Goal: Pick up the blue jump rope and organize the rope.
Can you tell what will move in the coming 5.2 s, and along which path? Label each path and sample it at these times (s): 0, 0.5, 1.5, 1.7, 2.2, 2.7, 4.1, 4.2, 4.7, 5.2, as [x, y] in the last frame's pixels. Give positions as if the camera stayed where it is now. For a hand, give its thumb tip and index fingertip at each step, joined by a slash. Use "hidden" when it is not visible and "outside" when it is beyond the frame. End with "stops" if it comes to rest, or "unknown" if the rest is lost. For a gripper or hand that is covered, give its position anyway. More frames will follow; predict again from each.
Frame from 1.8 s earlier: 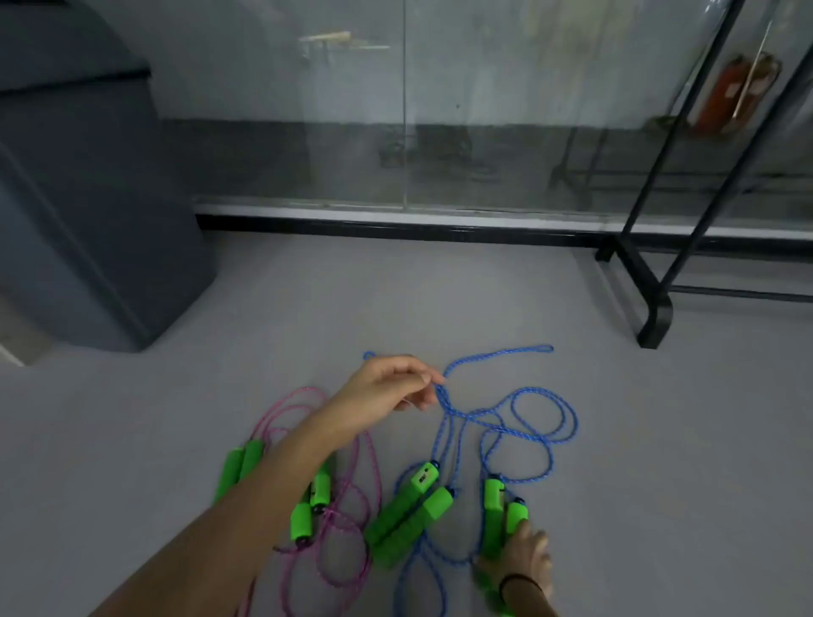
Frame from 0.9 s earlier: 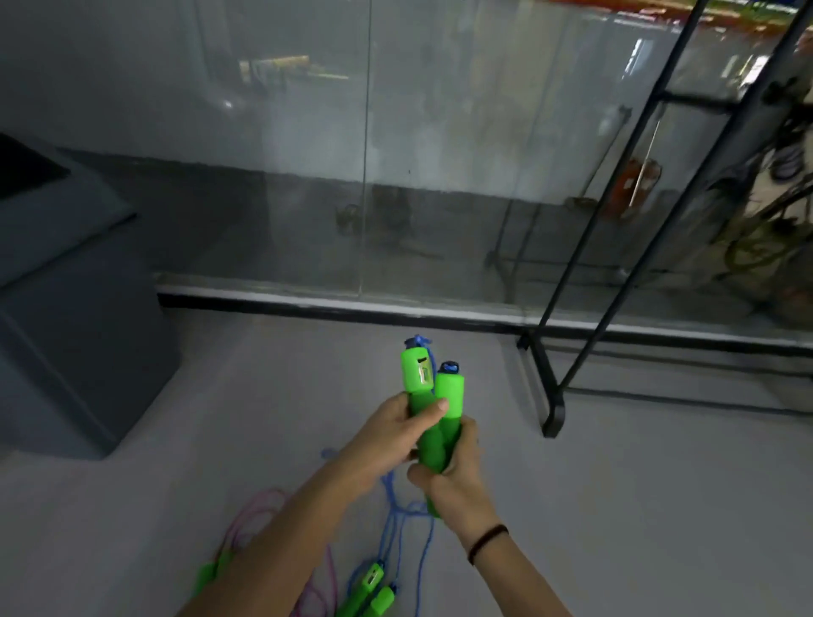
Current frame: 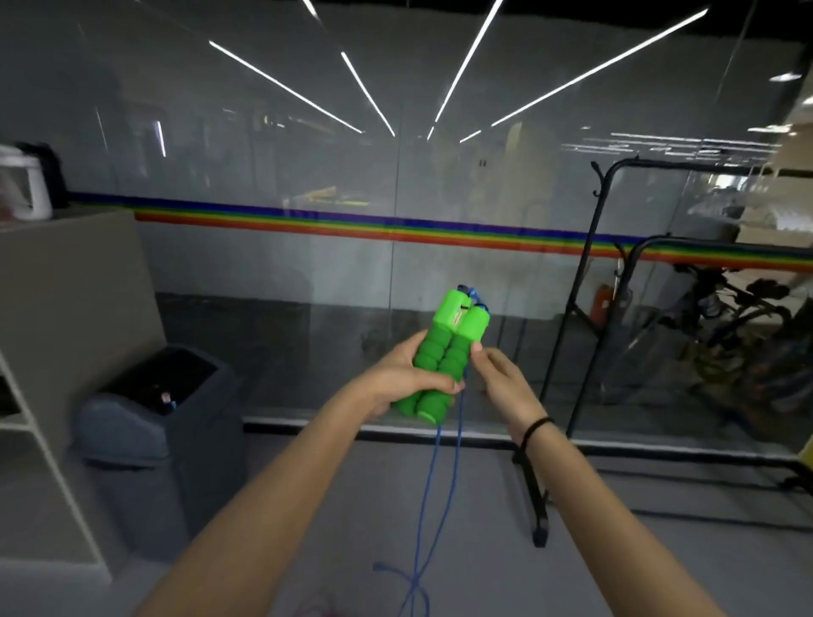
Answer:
blue jump rope with green handles: [445, 352] [440, 377] [414, 372] [426, 366] [443, 399] [423, 361] [404, 327] [402, 328] [399, 327] [408, 322]
second blue jump rope with green handles: outside outside outside outside [419, 589] [383, 611] [431, 616] [432, 609] [444, 592] outside
left hand: [461, 394]/[460, 348] [461, 440]/[461, 376] [435, 413]/[433, 375] [440, 405]/[440, 370] [451, 439]/[459, 409] [438, 401]/[434, 374] [422, 359]/[419, 333] [421, 358]/[418, 332] [418, 355]/[415, 331] [428, 347]/[430, 324]
right hand: [468, 346]/[463, 360] [439, 482]/[452, 446] [457, 307]/[436, 312] [454, 289]/[430, 290] [466, 194]/[448, 199] [477, 262]/[457, 286] [452, 521]/[433, 532] [450, 513]/[432, 520] [458, 486]/[461, 493] [460, 505]/[449, 505]

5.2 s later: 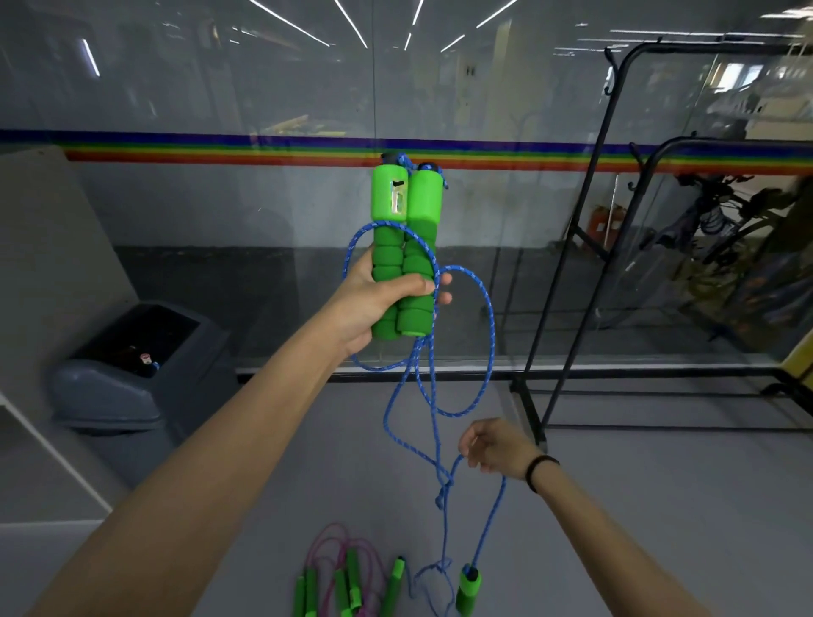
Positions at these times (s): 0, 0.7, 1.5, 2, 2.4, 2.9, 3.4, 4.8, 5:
blue jump rope with green handles: [405, 254] [378, 289] [390, 392] [416, 456] [416, 453] [406, 433] [389, 413] [392, 427] [375, 422]
second blue jump rope with green handles: [447, 566] [411, 567] [415, 598] [411, 600] [406, 598] [397, 580] stops
left hand: [433, 285]/[433, 256] [406, 319]/[396, 288] [409, 415]/[399, 392] [445, 461]/[451, 450] [384, 357]/[387, 381] [409, 270]/[420, 294] [385, 311]/[399, 325] [386, 284]/[404, 300] [389, 251]/[409, 265]
right hand: [474, 454]/[462, 455] [471, 400]/[479, 428] [448, 300]/[439, 310] [436, 235]/[416, 230] [457, 259]/[452, 258] [456, 337]/[439, 332] [398, 286]/[390, 304] [459, 356]/[487, 375] [404, 396]/[419, 373]

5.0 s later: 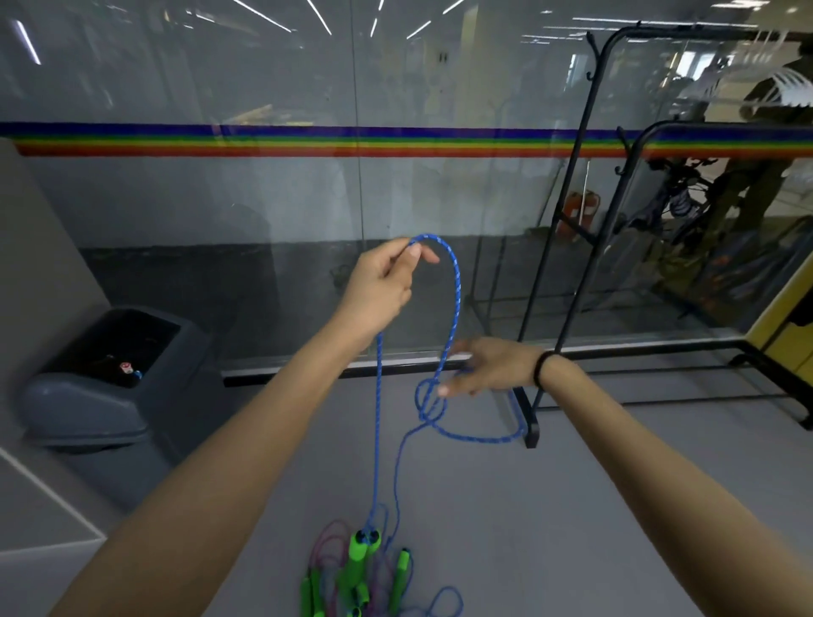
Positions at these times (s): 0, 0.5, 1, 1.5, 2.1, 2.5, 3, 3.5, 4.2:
blue jump rope with green handles: [406, 420] [398, 433] [424, 386] [455, 444] [476, 456] [462, 430] [526, 364] [484, 398] [429, 449]
left hand: [414, 241]/[434, 255] [361, 279]/[379, 278] [437, 445]/[438, 438] [441, 393]/[457, 391] [464, 404]/[491, 377] [410, 404]/[437, 389] [342, 437]/[358, 419] [499, 377]/[488, 342] [418, 454]/[412, 478]
right hand: [433, 391]/[440, 366] [392, 345]/[398, 365] [419, 208]/[415, 234] [469, 333]/[481, 339] [460, 414]/[461, 415] [486, 365]/[493, 375] [547, 313]/[551, 321] [485, 311]/[496, 320] [723, 59]/[702, 67]

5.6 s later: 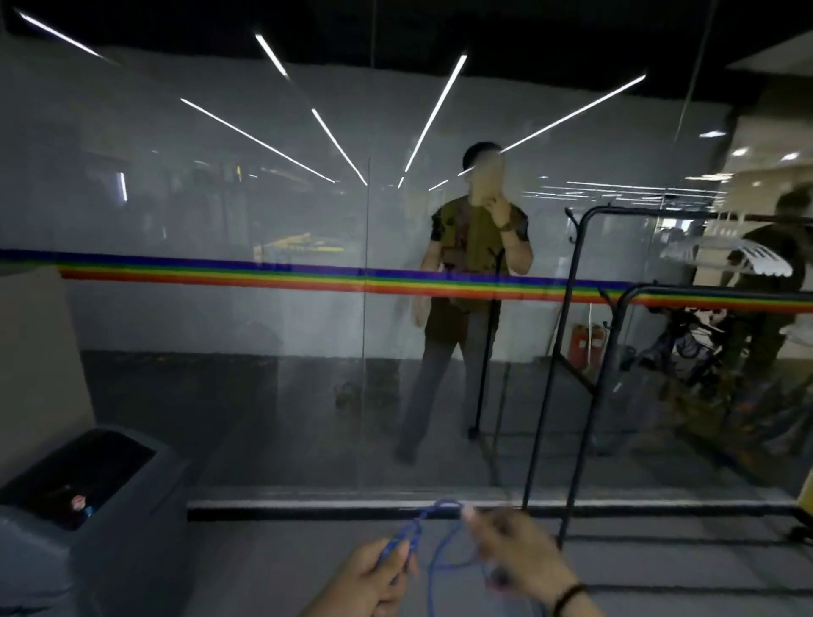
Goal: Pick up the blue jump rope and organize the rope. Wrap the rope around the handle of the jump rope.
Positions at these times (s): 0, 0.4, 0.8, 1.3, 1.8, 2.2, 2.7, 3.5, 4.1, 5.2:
blue jump rope with green handles: [426, 541] [411, 572] outside [381, 615] outside [401, 565] [369, 436] [406, 469] [417, 524] [421, 612]
left hand: [414, 552]/[413, 576] [413, 567]/[420, 615] [381, 543]/[376, 576] [402, 497]/[406, 527] [407, 508]/[440, 565] outside [368, 494]/[360, 489] [392, 519]/[387, 494] [361, 537]/[384, 515] [374, 604]/[379, 591]
right hand: [458, 515]/[470, 537] [470, 430]/[457, 462] [538, 406]/[537, 431] [404, 567]/[415, 578] [386, 551]/[389, 544] [480, 458]/[455, 502] [409, 560]/[399, 579] [432, 496]/[443, 538] [425, 523]/[434, 510] [427, 531]/[435, 521]

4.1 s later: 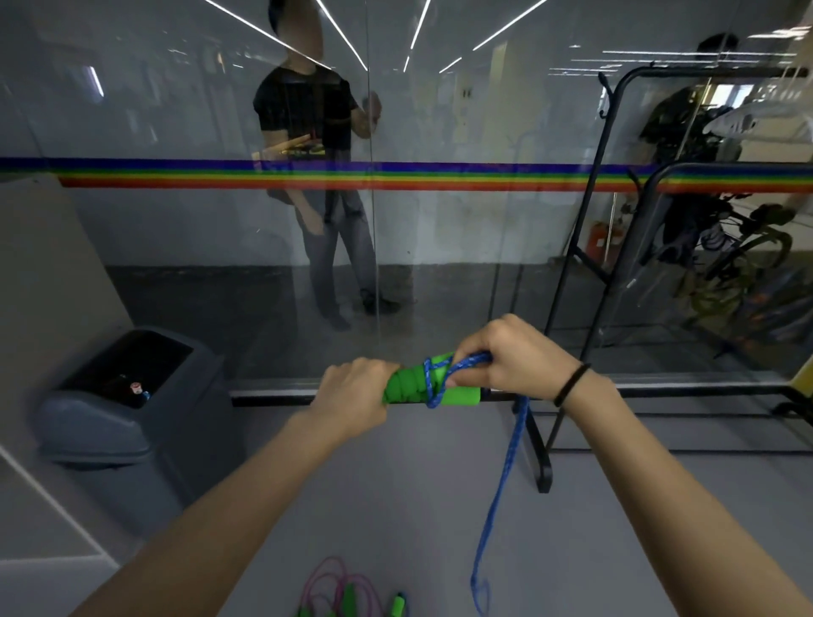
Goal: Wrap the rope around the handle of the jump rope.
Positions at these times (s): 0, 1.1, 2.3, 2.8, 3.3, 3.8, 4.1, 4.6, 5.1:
blue jump rope with green handles: [432, 383] [437, 446] [443, 375] [417, 399] [435, 357] [400, 413] [456, 443] [409, 335] [422, 335]
left hand: [382, 395]/[401, 379] [397, 444]/[400, 435] [432, 421]/[432, 383] [389, 408]/[393, 389] [433, 402]/[425, 374] [373, 432]/[375, 409] [431, 467]/[433, 442] [419, 372]/[408, 365] [435, 368]/[415, 355]
right hand: [439, 378]/[447, 369] [441, 383]/[448, 377] [472, 377]/[474, 383] [447, 420]/[455, 424] [461, 379]/[471, 406] [460, 407]/[474, 421] [474, 320]/[475, 337] [464, 370]/[476, 405] [482, 362]/[488, 357]

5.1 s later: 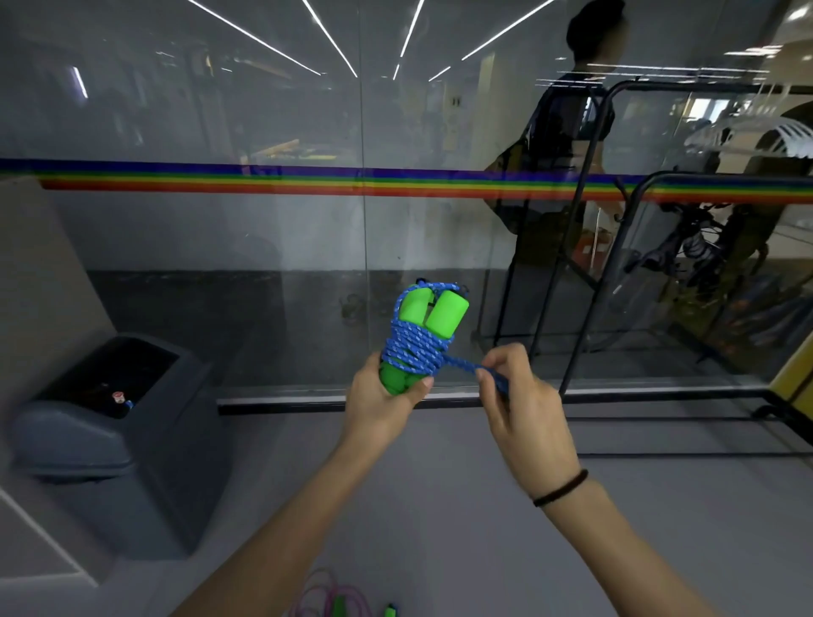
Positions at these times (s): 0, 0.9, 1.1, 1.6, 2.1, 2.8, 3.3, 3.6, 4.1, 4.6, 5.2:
blue jump rope with green handles: [418, 343] [447, 339] [443, 337] [431, 339] [423, 341] [426, 353] [420, 366] [424, 371] [416, 367] [412, 375] [384, 375]
left hand: [431, 377]/[411, 364] [457, 378]/[436, 328] [451, 378]/[426, 319] [437, 384]/[413, 318] [429, 385]/[405, 317] [430, 402]/[405, 324] [418, 409]/[401, 336] [421, 409]/[404, 342] [416, 404]/[407, 348] [437, 415]/[421, 383] [404, 393]/[393, 384]
right hand: [479, 371]/[485, 367] [472, 333]/[462, 332] [457, 340]/[461, 328] [450, 337]/[447, 341] [438, 341]/[441, 335] [437, 366]/[446, 358] [427, 384]/[442, 384] [439, 383]/[455, 385] [432, 361]/[437, 359] [430, 343]/[434, 324] [463, 322]/[465, 318]

